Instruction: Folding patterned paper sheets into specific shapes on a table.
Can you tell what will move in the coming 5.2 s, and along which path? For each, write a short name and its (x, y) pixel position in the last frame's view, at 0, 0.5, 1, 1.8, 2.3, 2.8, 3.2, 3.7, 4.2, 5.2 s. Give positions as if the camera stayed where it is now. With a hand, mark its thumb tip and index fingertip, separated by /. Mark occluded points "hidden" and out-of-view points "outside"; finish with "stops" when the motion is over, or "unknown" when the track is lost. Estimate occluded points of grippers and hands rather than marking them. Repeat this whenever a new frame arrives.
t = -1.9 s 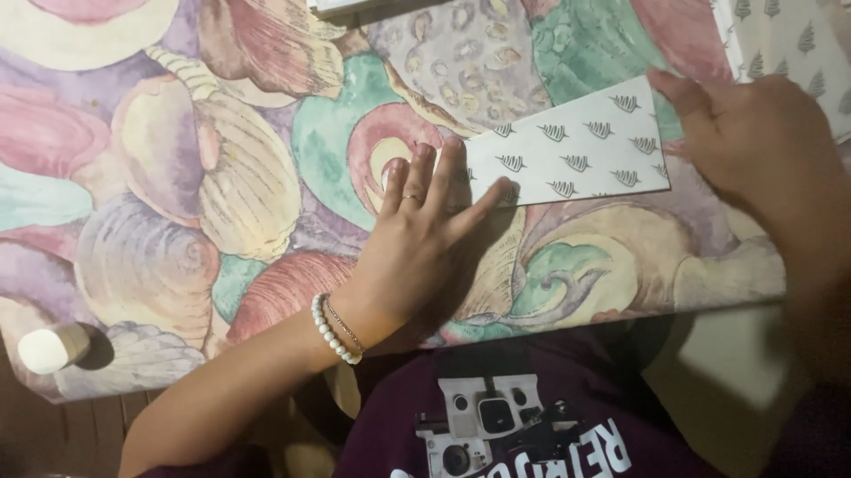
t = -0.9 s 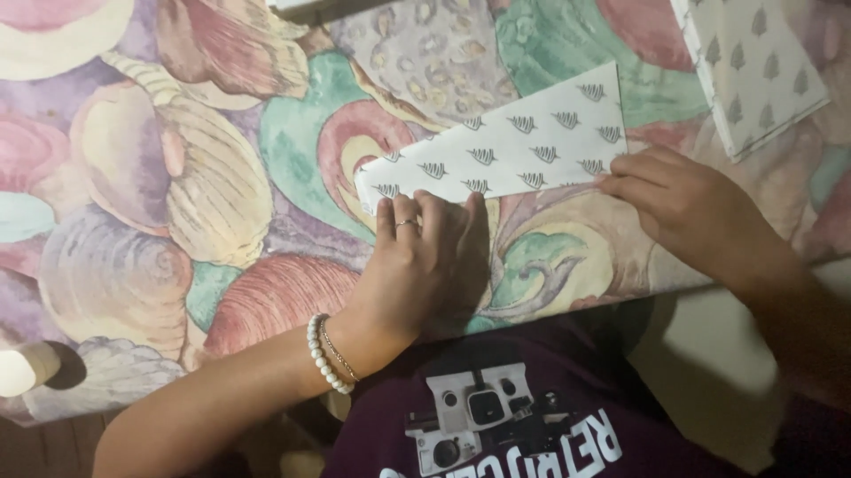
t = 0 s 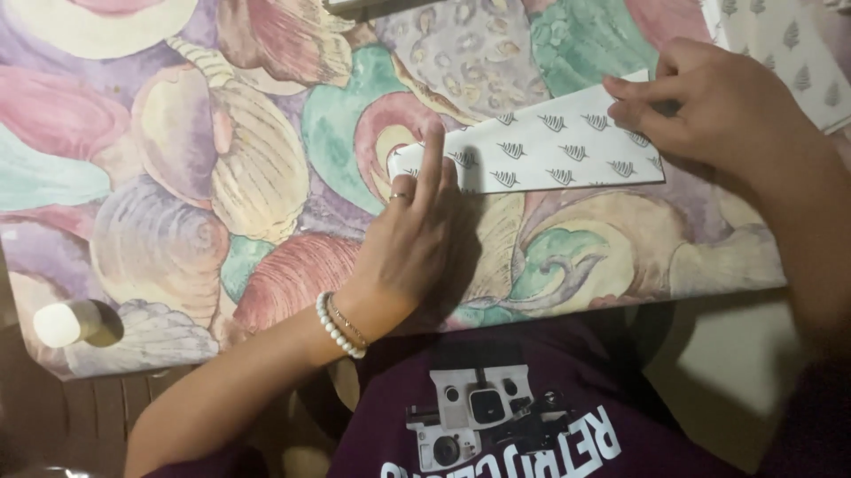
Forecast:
white leaf-patterned paper sheet: (545, 146) (539, 170) (528, 183) (748, 18) (777, 35) stops
left hand: (461, 216)/(460, 188) (443, 173)/(432, 143) (433, 192)/(433, 136) (316, 3)/outside (288, 13)/outside (413, 12)/outside outside outside outside unknown
right hand: (620, 109)/(611, 98) (571, 109)/(568, 80) (564, 136)/(568, 120) outside outside outside outside outside outside outside/(546, 17)

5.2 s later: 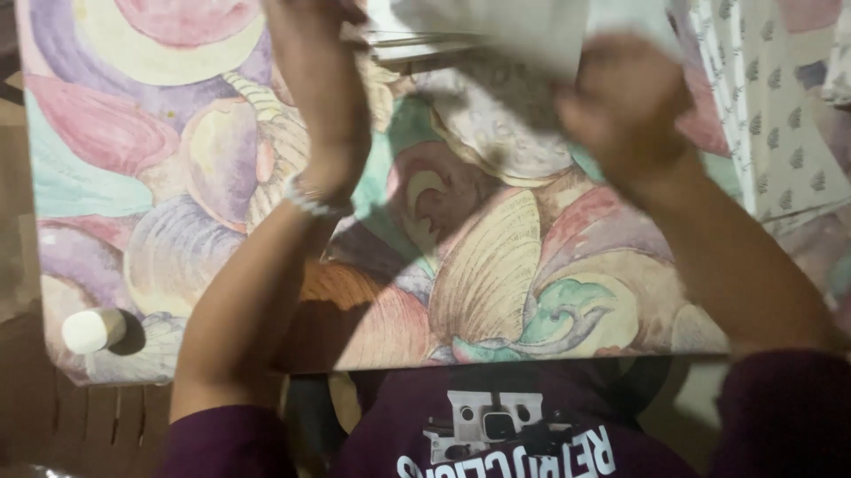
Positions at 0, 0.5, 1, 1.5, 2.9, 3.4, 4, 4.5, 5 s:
white leaf-patterned paper sheet: (532, 29) (500, 173) (523, 118) (528, 143) (517, 127) (522, 125) (521, 123) stops
right hand: (554, 53)/(577, 90) (529, 249)/(506, 241) (599, 145)/(657, 70) (616, 158)/(653, 114) (607, 155)/(685, 77) (600, 154)/(649, 91) (582, 158)/(620, 126) (578, 161)/(613, 126) (581, 164)/(610, 120)

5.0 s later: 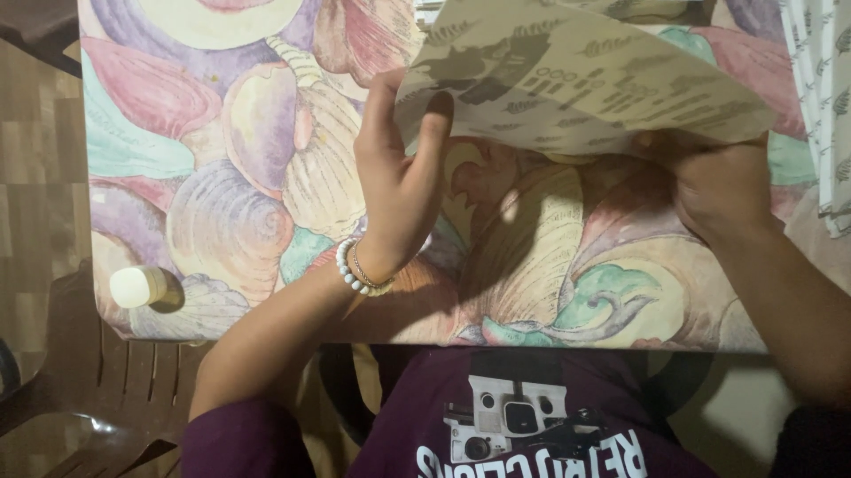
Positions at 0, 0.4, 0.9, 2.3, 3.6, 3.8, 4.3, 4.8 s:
white leaf-patterned paper sheet: (572, 80) (574, 78) (556, 77) (519, 206) (508, 215) (503, 213) (503, 215) (508, 220)
left hand: (434, 106)/(438, 83) (435, 104)/(441, 81) (428, 109)/(436, 87) (463, 110)/(463, 114) (443, 144)/(428, 149) (444, 144)/(427, 149) (438, 158)/(429, 153) (415, 150)/(446, 120)
right hand: (631, 138)/(668, 90) (730, 62)/(798, 2) (617, 12)/outside (513, 125)/(513, 127) (542, 151)/(503, 135) (549, 143)/(472, 114) (529, 149)/(489, 129) (537, 149)/(498, 138)

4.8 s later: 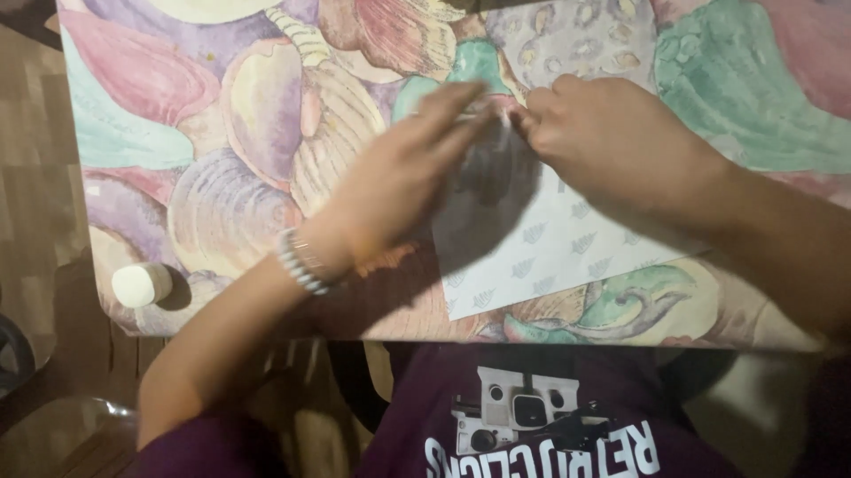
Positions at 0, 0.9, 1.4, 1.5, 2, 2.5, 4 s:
white leaf-patterned paper sheet: (539, 212) (569, 205) (570, 205) (569, 205) (569, 207) (576, 209) (599, 215)
left hand: (441, 137)/(476, 103) (510, 152)/(521, 120) (516, 150)/(548, 109) (517, 148)/(556, 104) (511, 153)/(551, 111) (558, 156)/(591, 112) (610, 163)/(634, 122)
right hand: (574, 134)/(530, 122) (662, 146)/(634, 131) (689, 152)/(598, 115) (688, 153)/(599, 115) (703, 162)/(617, 121) (743, 175)/(682, 137) (725, 161)/(659, 138)

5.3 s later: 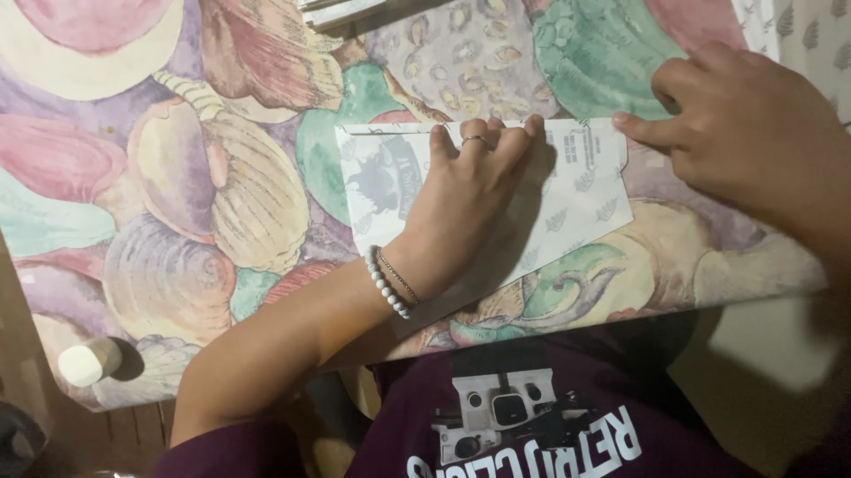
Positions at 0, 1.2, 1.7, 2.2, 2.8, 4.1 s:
white leaf-patterned paper sheet: (512, 212) (573, 93) (541, 167) (505, 118) (546, 93) (526, 140)
left hand: (523, 176)/(536, 122) (455, 144)/(454, 83) (390, 209)/(305, 91) (326, 135)/(323, 101) (353, 148)/(340, 114) (380, 193)/(368, 185)
right hand: (670, 135)/(616, 126) (653, 195)/outside (632, 117)/(499, 4) unknown

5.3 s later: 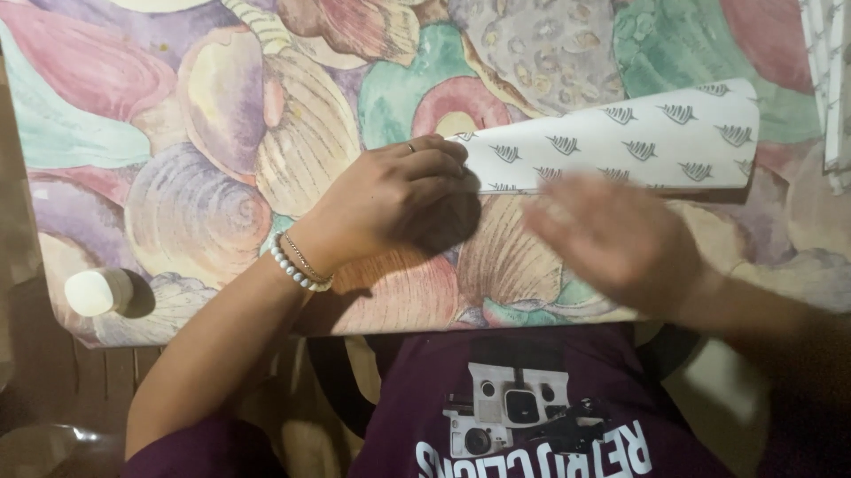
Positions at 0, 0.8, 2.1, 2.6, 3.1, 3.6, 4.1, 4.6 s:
white leaf-patterned paper sheet: (612, 143) (592, 148) (605, 137) (596, 149) stops
left hand: (453, 206)/(467, 189) (467, 205)/(473, 195) (468, 207)/(476, 192) (471, 223)/(489, 199) (483, 228)/(524, 188) (471, 236)/(494, 201) (495, 205)/(488, 198) (489, 214)/(510, 200)
right hand: (534, 228)/(523, 209) (585, 193)/(564, 186) (531, 185)/(523, 122) (681, 108)/(688, 94) (631, 200)/(610, 192) (673, 214)/(649, 191) (699, 210)/(675, 193) (699, 210)/(676, 190)

